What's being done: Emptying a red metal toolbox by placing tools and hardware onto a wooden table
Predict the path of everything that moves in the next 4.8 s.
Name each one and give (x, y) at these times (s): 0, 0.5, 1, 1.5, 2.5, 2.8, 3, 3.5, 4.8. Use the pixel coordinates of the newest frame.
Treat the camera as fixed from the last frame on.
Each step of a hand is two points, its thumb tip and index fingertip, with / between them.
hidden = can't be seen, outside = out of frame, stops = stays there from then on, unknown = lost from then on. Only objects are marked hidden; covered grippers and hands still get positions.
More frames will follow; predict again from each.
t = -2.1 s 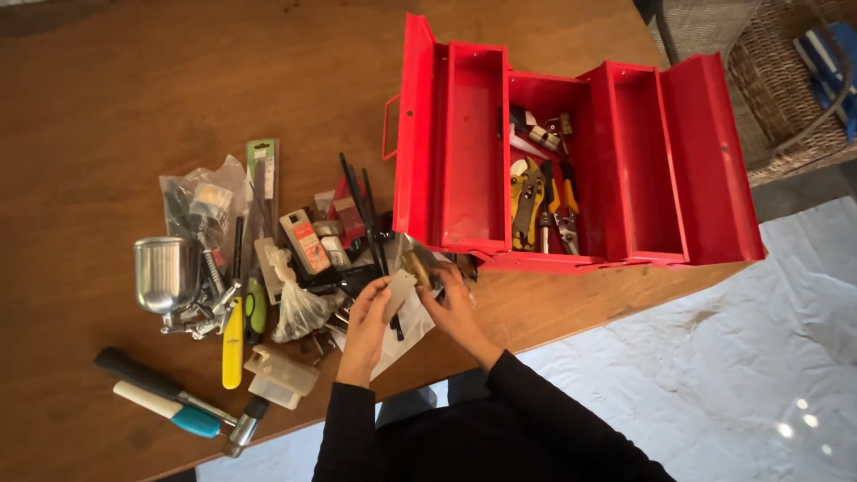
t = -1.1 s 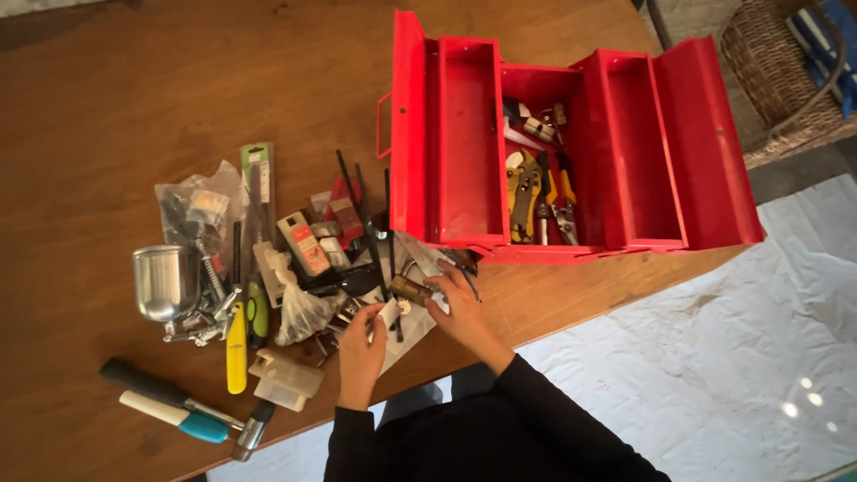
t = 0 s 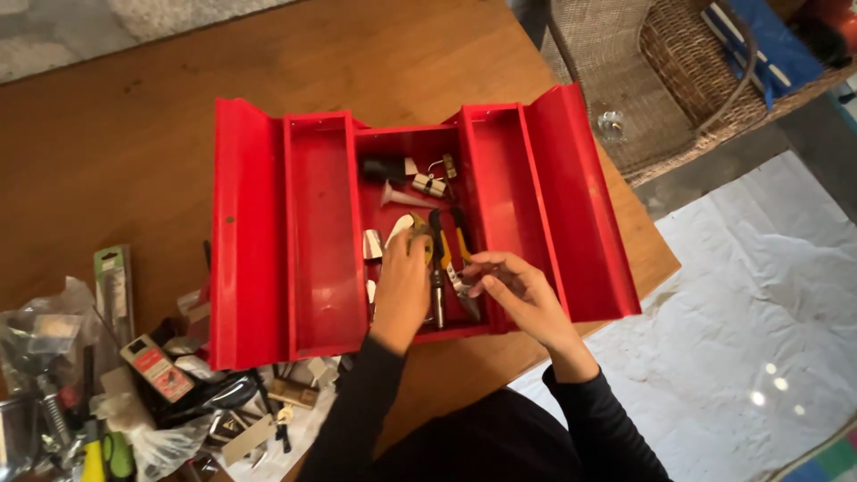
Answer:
small dark round disc: hidden hidden (433, 252) (463, 244) (486, 220) (483, 222) (484, 218) (487, 218) (264, 434)
white plastic cone nozzle: (403, 197) (403, 197) (403, 197) (403, 197) (409, 175) (408, 171) (405, 170) (394, 179) outside
black scraper with white tip: (386, 170) (386, 170) (386, 170) (386, 170) (403, 165) (402, 175) (401, 182) (421, 180) outside
left hand: (424, 265)/(428, 238) (382, 235)/(383, 235) (436, 259)/(422, 222) (425, 212)/(418, 205) (390, 186)/(389, 174) (385, 173)/(387, 170) (382, 173)/(384, 174) (427, 195)/(400, 191) outside
right hand: (483, 281)/(470, 258) (494, 273)/(478, 256) (487, 263)/(479, 238) (457, 265)/(458, 228) (468, 242)/(480, 208) (468, 243)/(479, 210) (467, 240)/(478, 206) (469, 237)/(480, 204) (260, 468)/(246, 426)

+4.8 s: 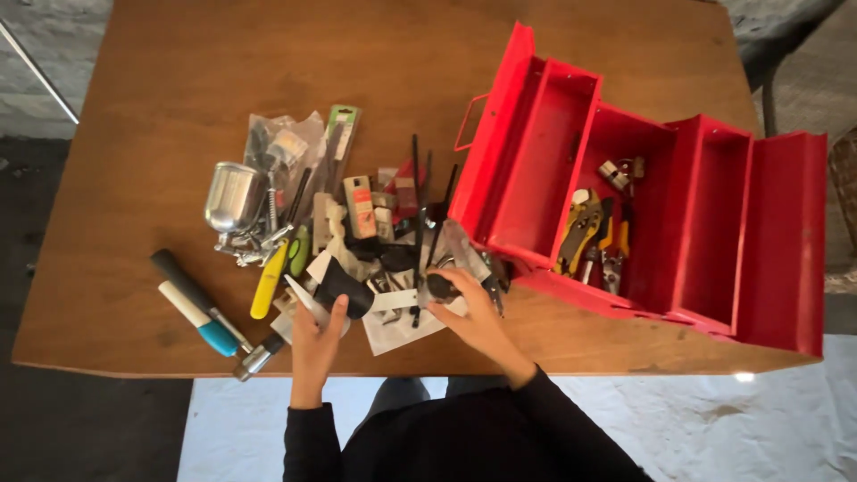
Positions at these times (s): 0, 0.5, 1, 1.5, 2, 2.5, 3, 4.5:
small dark round disc: (441, 285) (410, 278) hidden hidden hidden hidden hidden hidden
white plastic cone nozzle: (307, 299) (311, 303) (327, 298) (306, 282) (304, 266) (313, 272) stops
black scraper with white tip: (341, 288) (340, 296) (354, 289) (378, 270) stops
left hand: (342, 297)/(322, 288) (345, 301)/(323, 308) (357, 292)/(338, 299) (322, 293)/(314, 287) (313, 277)/(291, 262) (328, 271)/(307, 251) (508, 270)/(508, 249) (580, 237)/(559, 210)
right hand: (426, 309)/(429, 272) (401, 292)/(401, 261) (364, 317)/(370, 281) (376, 299)/(393, 266) (374, 300)/(388, 268) (411, 300)/(420, 277) (573, 285)/(578, 270) (722, 254)/(722, 236)

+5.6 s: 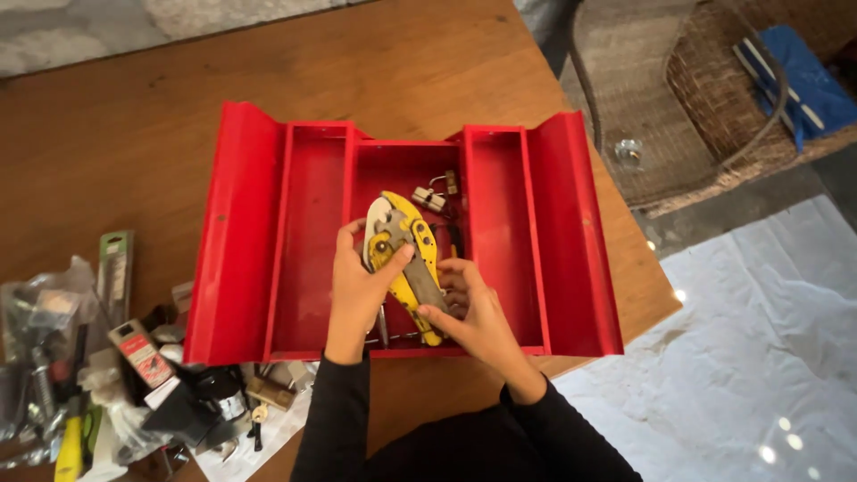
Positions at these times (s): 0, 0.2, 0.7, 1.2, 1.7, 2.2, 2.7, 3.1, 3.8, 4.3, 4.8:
yellow pipe cutter: (399, 252) (375, 266) (278, 342) (132, 418) (104, 411) (106, 406) (103, 410) (95, 413) stops
flat grey metal wrench: (416, 272) (394, 284) (289, 364) (176, 408) (141, 375) (149, 387) (151, 405) stops
left hand: (417, 246)/(368, 222) (387, 270)/(346, 243) (261, 381)/(222, 329) (85, 469)/(49, 428) (52, 452)/(36, 409) (54, 434)/(41, 392) (45, 445)/(28, 399) (57, 441)/(52, 395) (255, 356)/(245, 325) (414, 304)/(412, 275) (421, 299)/(421, 287)
right hand: (419, 313)/(439, 266) (406, 319)/(420, 281) (318, 376)/(325, 367) (209, 419)/(218, 406) (166, 388)/(176, 377) (163, 394)/(173, 377) (170, 402)/(170, 387) (171, 414)/(171, 399) (404, 338)/(403, 325) (472, 300)/(465, 281) (502, 297)/(497, 278)

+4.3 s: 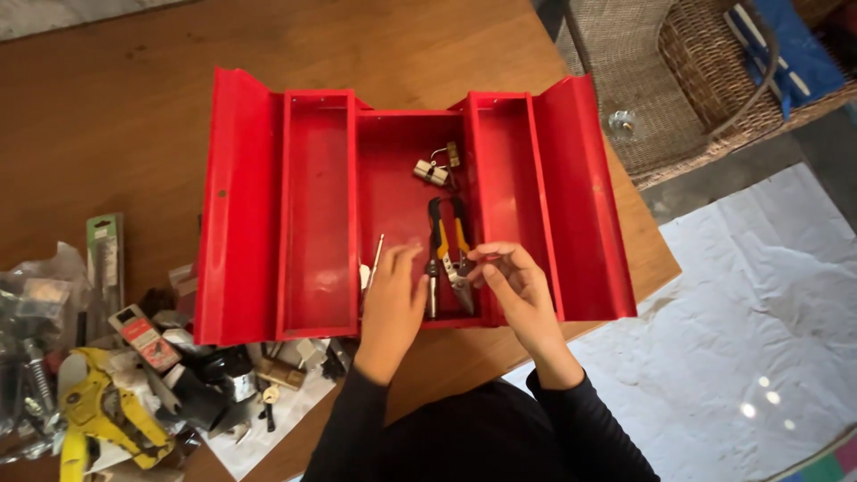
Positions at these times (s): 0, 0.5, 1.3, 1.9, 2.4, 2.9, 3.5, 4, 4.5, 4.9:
steel tap wrench with bit: (433, 288) hidden hidden (432, 279) (435, 256) (480, 246) (514, 251) (509, 247) (447, 274) (289, 370)
yellow and black tin snips: (453, 253) (453, 253) (453, 253) (453, 253) (453, 253) (453, 253) (440, 236) (433, 219) (342, 268) (134, 366)
left hand: (425, 276)/(422, 246) (424, 274)/(424, 262) (450, 272)/(439, 251) (448, 262)/(437, 244) (448, 241)/(440, 211) (444, 217)/(425, 218) (424, 228)/(419, 221) (434, 206)/(411, 198) (339, 250)/(322, 229) (102, 361)/(110, 335)
right hand: (487, 267)/(479, 249) (517, 264)/(511, 245) (502, 256)/(494, 239) (493, 258)/(483, 240) (437, 294)/(433, 262) (480, 258)/(464, 246) (519, 264)/(502, 247) (511, 263)/(495, 243) (454, 307)/(443, 258) (310, 439)/(291, 359)

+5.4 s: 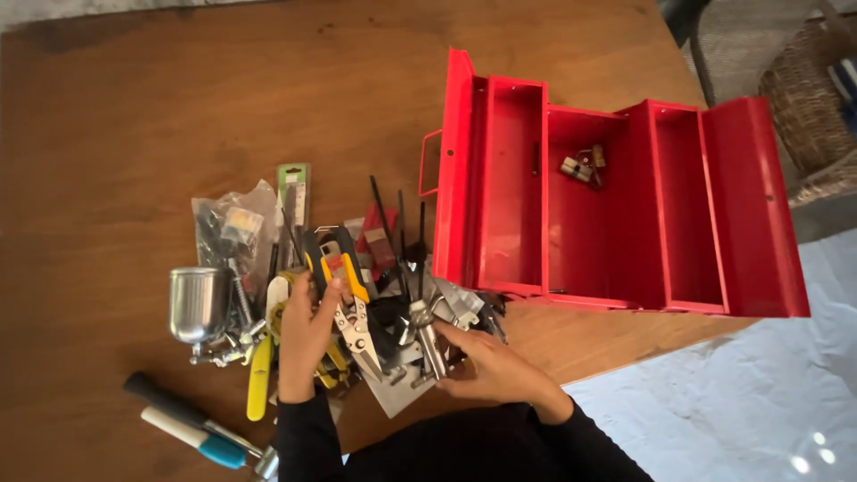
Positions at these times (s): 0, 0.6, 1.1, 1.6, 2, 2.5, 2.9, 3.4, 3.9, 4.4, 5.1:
steel tap wrench with bit: (428, 341) (430, 304) (427, 294) (441, 290) stops
yellow and black tin snips: (343, 295) (347, 270) (349, 272) (349, 266) (358, 268) stops
steel T-handle tap wrench: (550, 258) (550, 258) (550, 258) (550, 258) (550, 258) (550, 258) (550, 258) (550, 258) (581, 235) (617, 209) (669, 222)
left hand: (338, 279)/(309, 268) (353, 246)/(329, 243) (355, 254)/(332, 244) (341, 275)/(324, 251) (384, 271)/(368, 245) (567, 254)/(576, 230) (559, 262)/(559, 233) (531, 254)/(533, 243) (533, 261)/(539, 237) (609, 193)/(607, 168) (574, 215)/(562, 205)
right hand: (438, 383)/(420, 324) (420, 320)/(437, 287) (430, 310)/(439, 284) (451, 319)/(443, 295) (478, 340)/(463, 323) (632, 288)/(620, 263) (690, 270)/(679, 241) (698, 262)/(682, 236) (692, 259)/(675, 236) (686, 249)/(669, 236) (694, 230)/(675, 218)

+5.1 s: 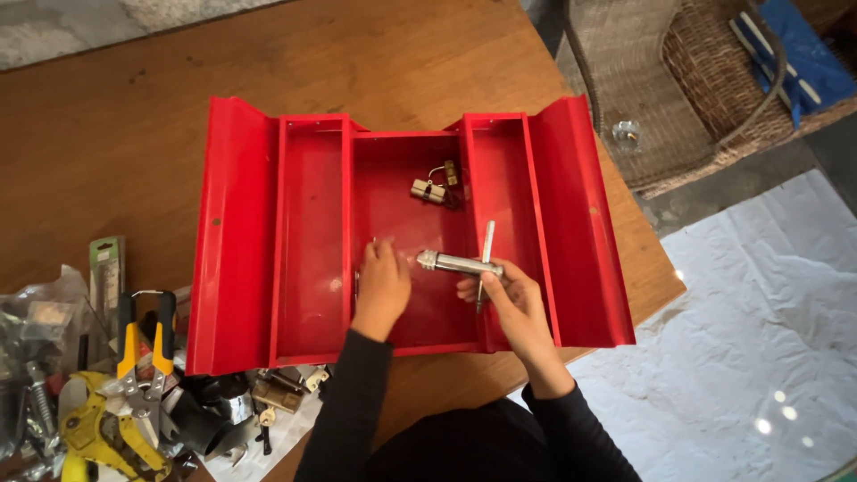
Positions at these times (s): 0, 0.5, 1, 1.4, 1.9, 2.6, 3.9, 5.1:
steel T-handle tap wrench: (462, 264) (463, 265) (470, 263) (461, 272) (317, 345) (69, 454) (38, 434) (17, 457)
metal rod tool with hooked head: (359, 278) (387, 255) (378, 237) (383, 299) (219, 394) outside (64, 425) hidden
left hand: (402, 253)/(394, 241) (388, 281)/(388, 251) (401, 278)/(380, 229) (376, 297)/(350, 242) (207, 391)/(164, 339) outside (83, 452)/(46, 422) (297, 370)/(296, 333)
right hand: (483, 272)/(470, 258) (490, 271)/(475, 256) (497, 270)/(481, 258) (499, 282)/(483, 265) (377, 339)/(361, 332) (151, 418)/(146, 409) (120, 412)/(131, 387) (361, 358)/(361, 326)

